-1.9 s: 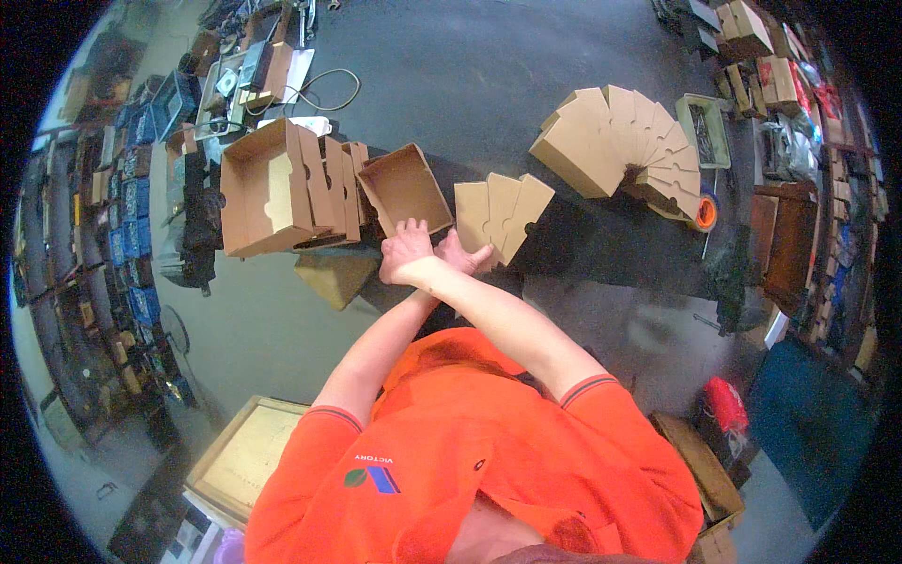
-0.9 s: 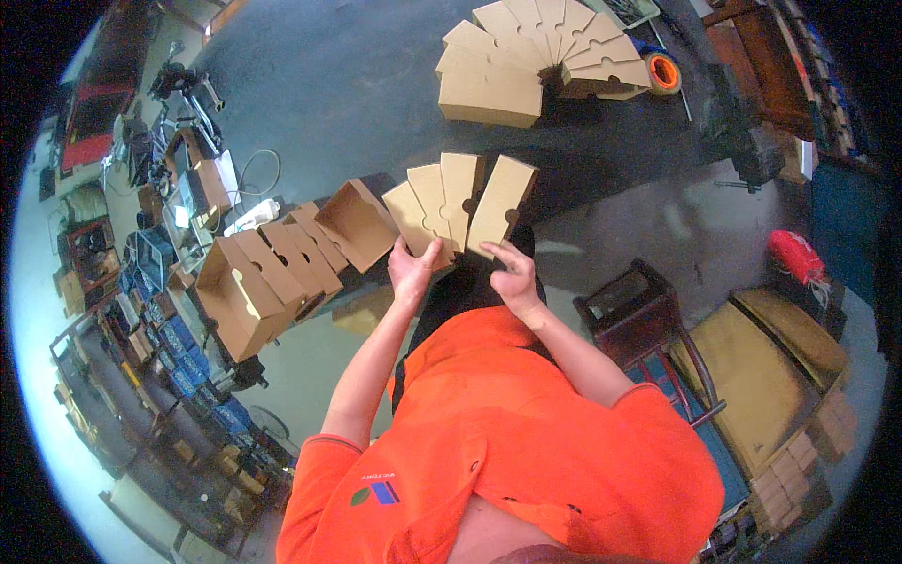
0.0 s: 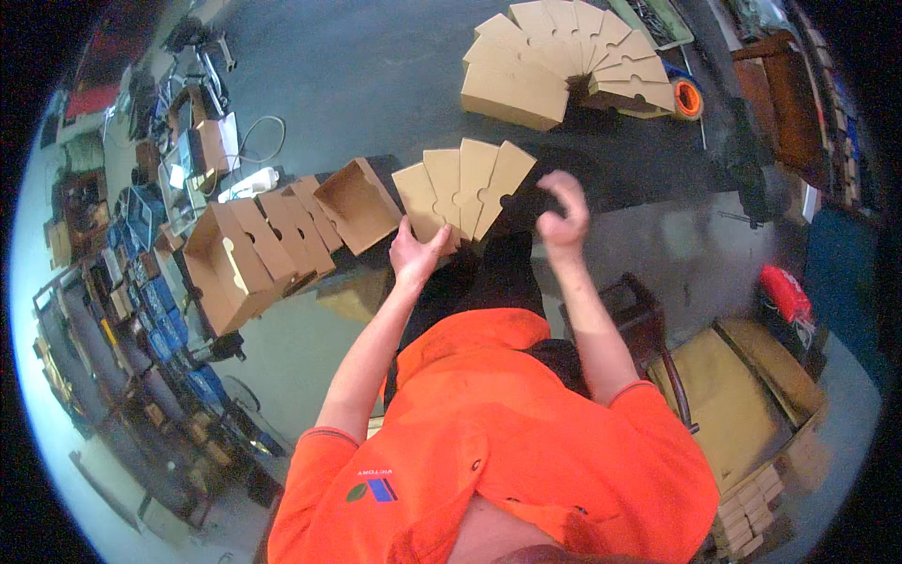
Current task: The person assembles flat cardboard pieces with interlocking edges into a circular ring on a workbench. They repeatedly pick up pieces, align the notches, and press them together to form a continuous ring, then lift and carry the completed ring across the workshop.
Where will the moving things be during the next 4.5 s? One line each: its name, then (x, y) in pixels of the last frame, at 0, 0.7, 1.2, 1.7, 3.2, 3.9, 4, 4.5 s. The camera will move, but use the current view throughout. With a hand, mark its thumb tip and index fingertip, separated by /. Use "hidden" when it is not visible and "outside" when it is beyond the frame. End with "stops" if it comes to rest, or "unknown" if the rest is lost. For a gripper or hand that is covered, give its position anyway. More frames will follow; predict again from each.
fan of nested cardboard boxes: (454, 195) (407, 231) (387, 231) (387, 231) (452, 190) (426, 195) stops
notched brown cardboard box: (358, 206) (356, 214) (352, 191) (449, 228) (526, 186) (491, 189) (489, 190) (480, 195)
left hand: (448, 227)/(419, 217) (437, 241)/(412, 223) (377, 304)/(386, 296) (374, 264)/(404, 249) (411, 173)/(394, 160) (385, 182)/(374, 182) stops
right hand: (538, 215)/(536, 188) (367, 277)/(357, 254) (348, 283)/(336, 266) (423, 388)/(400, 340) (496, 234)/(481, 221) (458, 232)/(449, 238) (459, 235)/(451, 241) (490, 193)/(482, 152)

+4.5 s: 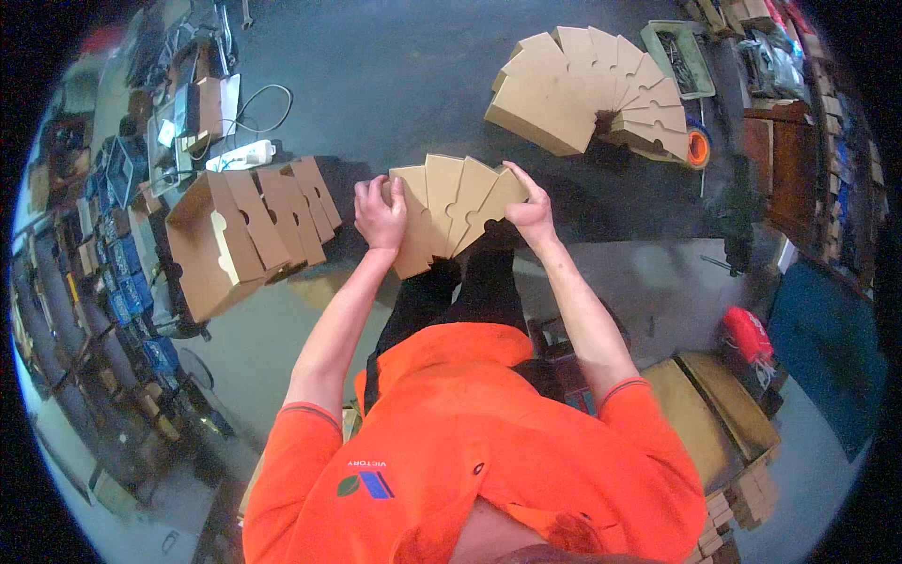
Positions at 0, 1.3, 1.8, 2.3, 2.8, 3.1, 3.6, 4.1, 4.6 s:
fan of nested cardboard boxes: (448, 207) (423, 256) (423, 256) (423, 256) (452, 207) (458, 202) (457, 205) (453, 219) (450, 203)
notched brown cardboard box: (211, 247) (316, 288) (500, 270) (532, 277) (534, 229) (526, 232) (511, 225) (505, 237) (515, 212)
left hand: (398, 182)/(385, 181) (269, 337)/(301, 310) (437, 279)/(470, 256) (501, 292)/(499, 238) (421, 174)/(405, 151) (428, 172)/(412, 157) (425, 172)/(408, 159) (418, 192)/(402, 179) (360, 313)/(364, 304)
right hand: (509, 209)/(507, 166) (400, 407)/(367, 392) (505, 379)/(480, 351) (520, 377)/(499, 349) (504, 275)/(500, 244) (495, 253)/(483, 243) (531, 266)/(522, 252) (543, 258)/(545, 217) (288, 328)/(276, 311)

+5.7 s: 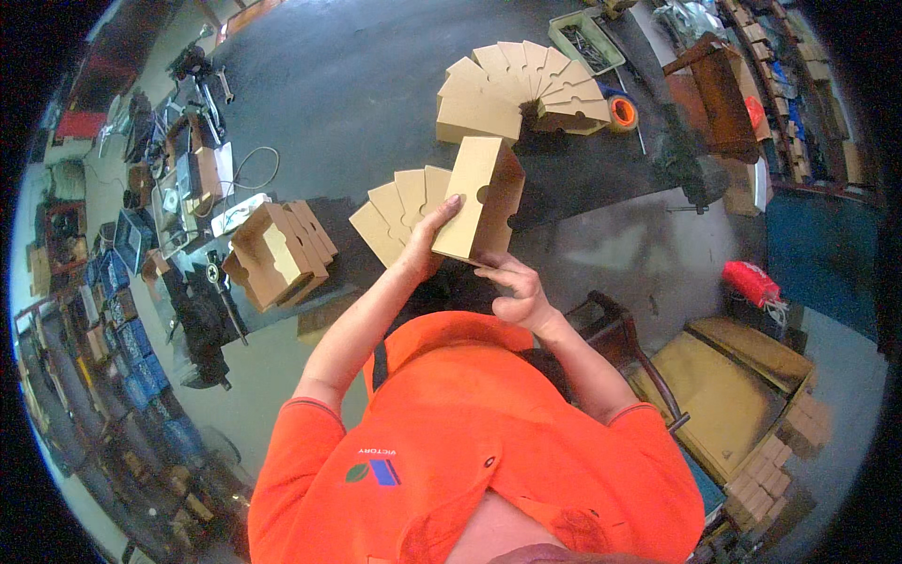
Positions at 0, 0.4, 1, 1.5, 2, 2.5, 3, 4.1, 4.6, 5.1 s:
fan of nested cardboard boxes: (406, 206) (406, 206) (406, 206) (406, 206) (429, 204) (433, 204) (434, 205) (439, 215) (449, 206) (449, 206)
notched brown cardboard box: (479, 200) (522, 251) (514, 259) (525, 262) (509, 223) (503, 213) (503, 213) (485, 227) hidden hidden
notched brown cardboard box: (268, 257) (268, 257) (268, 257) (268, 257) (268, 257) (268, 257) (268, 257) (268, 257) (277, 274) (266, 223)
left hand: (450, 198)/(467, 200) (507, 254)/(503, 227) (502, 253)/(497, 237) (504, 265)/(502, 252) (423, 175)/(412, 159) (426, 170)/(415, 159) (428, 170)/(416, 159) (396, 196)/(386, 181) (228, 329)/(229, 322) (215, 302)/(228, 288)
right hand: (501, 299)/(483, 274) (515, 301)/(501, 275) (516, 292)/(530, 266) (527, 307)/(517, 273) (489, 251)/(491, 222) (490, 235)/(481, 213) (492, 231)/(479, 219) (500, 275)/(493, 262) (299, 343)/(289, 326) (286, 318)/(268, 299)

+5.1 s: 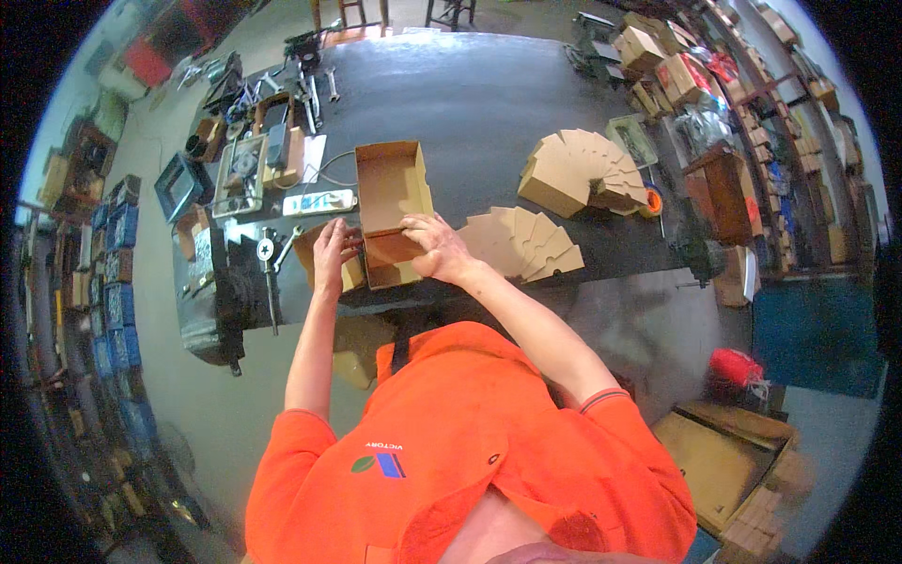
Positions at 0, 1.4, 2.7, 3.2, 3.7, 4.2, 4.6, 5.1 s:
notched brown cardboard box: (393, 186) (526, 240) (587, 264) (586, 255) (577, 258) (567, 270) stops
notched brown cardboard box: (393, 258) (393, 258) hidden hidden hidden (418, 229) (399, 228) (457, 182)
left hand: (335, 223)/(344, 221) (522, 244)/(547, 254) (573, 211)/(570, 195) (571, 209)/(568, 193) (567, 210)/(564, 193) (413, 210)/(411, 207) (360, 256)/(364, 256) (397, 214)/(408, 219)
right hand: (417, 259)/(405, 237) (544, 322)/(541, 309) (576, 270)/(566, 258) (593, 284)/(594, 272) (602, 262)/(602, 246) (449, 300)/(438, 284) (423, 261)/(408, 253) (499, 260)/(478, 236)

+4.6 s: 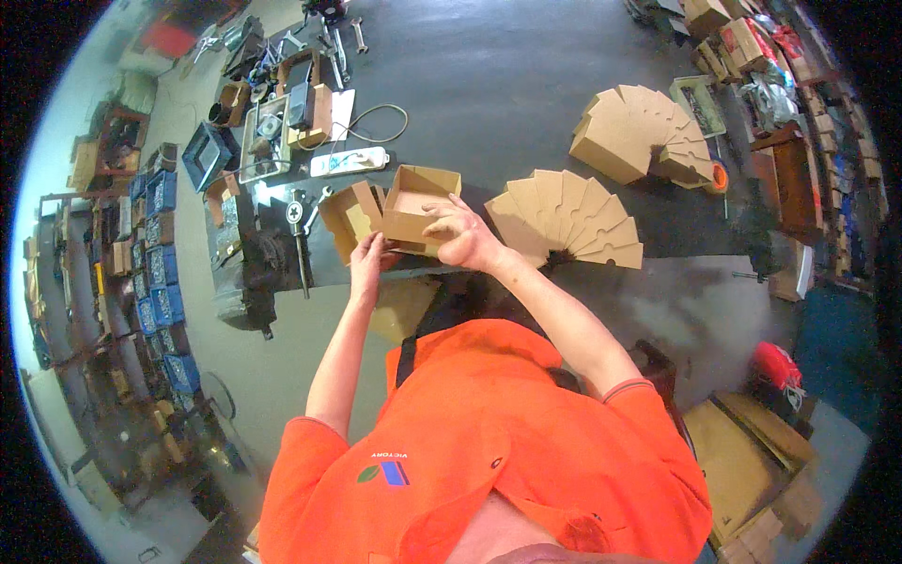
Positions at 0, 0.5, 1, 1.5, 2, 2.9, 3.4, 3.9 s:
fan of nested cardboard boxes: (564, 213) (564, 213) (564, 213) (564, 213) (582, 204) (585, 209) (575, 216) (581, 204)
notched brown cardboard box: (420, 206) (490, 151) (605, 204) (656, 274) (645, 263) (622, 257) (612, 261) (618, 265)
notched brown cardboard box: hidden (410, 198) (410, 198) (410, 198) (410, 198) (410, 198) (410, 198) (406, 218)
left hand: (381, 236)/(387, 234) (418, 190)/(434, 192) (562, 184)/(583, 200) (646, 275)/(641, 265) (631, 192)/(631, 171) (632, 190)/(631, 172) (622, 190)/(621, 171) (424, 271)/(426, 271)
right hand: (446, 245)/(429, 236) (527, 255)/(503, 226) (593, 292)/(586, 266) (640, 316)/(641, 286) (634, 269)/(635, 250) (601, 253)/(604, 235) (592, 259)/(596, 240) (464, 285)/(453, 270)

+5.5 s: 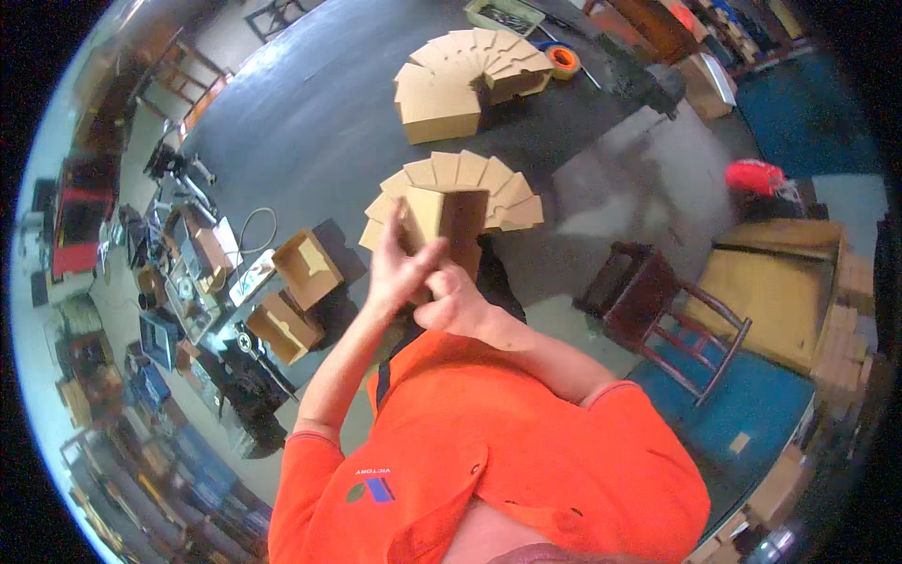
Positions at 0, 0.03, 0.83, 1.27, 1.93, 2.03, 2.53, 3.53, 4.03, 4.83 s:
notched brown cardboard box: (444, 234) (459, 234) (525, 227) (516, 227) (525, 216) (528, 219) (526, 206) (523, 224) stops
notched brown cardboard box: (306, 268) (306, 268) (306, 268) (306, 268) (306, 268) (306, 268) (306, 268) (312, 269) (299, 241) (529, 286)
left hand: (430, 239)/(388, 199) (452, 243)/(415, 199) (483, 142)/(470, 137) (481, 139)/(467, 136) (481, 140)/(467, 137) (481, 141)/(468, 138) (483, 133)/(469, 131) (321, 275)/(311, 268) (333, 269)/(328, 271) (513, 263)/(530, 259)
right hand: (423, 317)/(413, 299) (435, 311)/(430, 295) (538, 219)/(520, 204) (523, 210)/(506, 200) (565, 226)/(563, 202) (558, 219)/(553, 199) (558, 199)/(568, 188) (551, 240)/(545, 228) (468, 285)/(455, 265) (571, 331)/(566, 327)

